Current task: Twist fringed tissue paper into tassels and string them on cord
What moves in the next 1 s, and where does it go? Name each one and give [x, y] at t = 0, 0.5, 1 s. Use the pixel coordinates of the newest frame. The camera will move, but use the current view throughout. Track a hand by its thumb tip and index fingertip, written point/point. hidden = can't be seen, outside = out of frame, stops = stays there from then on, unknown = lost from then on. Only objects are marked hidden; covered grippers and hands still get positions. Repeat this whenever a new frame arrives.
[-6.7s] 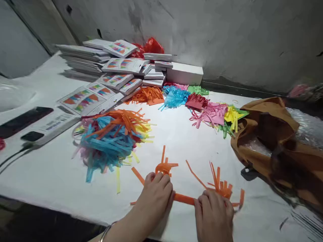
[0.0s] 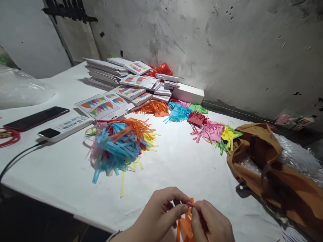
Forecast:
left hand: [192, 207]/[191, 208] [187, 214]/[191, 220] [186, 220]/[190, 223]

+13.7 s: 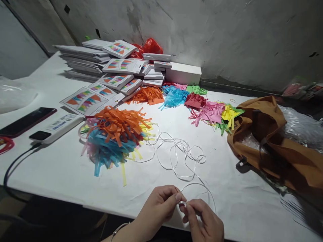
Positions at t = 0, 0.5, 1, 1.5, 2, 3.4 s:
thin red threading needle: hidden [180, 217] [183, 207] [181, 203] [183, 211] [184, 213]
left hand: [183, 194]/[183, 205] [183, 202]/[180, 222] [179, 204]/[190, 204] [184, 199]/[189, 210] [187, 203]/[180, 206] [187, 200]/[180, 206]

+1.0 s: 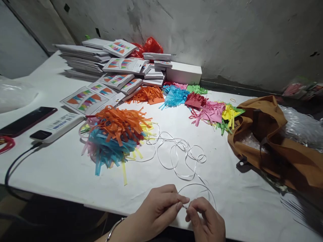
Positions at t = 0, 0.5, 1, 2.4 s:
left hand: [180, 203]/[191, 203] [185, 198]/[189, 209] [188, 202]/[181, 206] [188, 199]/[181, 205]
right hand: [190, 208]/[189, 215] [194, 201]/[189, 207] [192, 204]/[190, 215] unknown

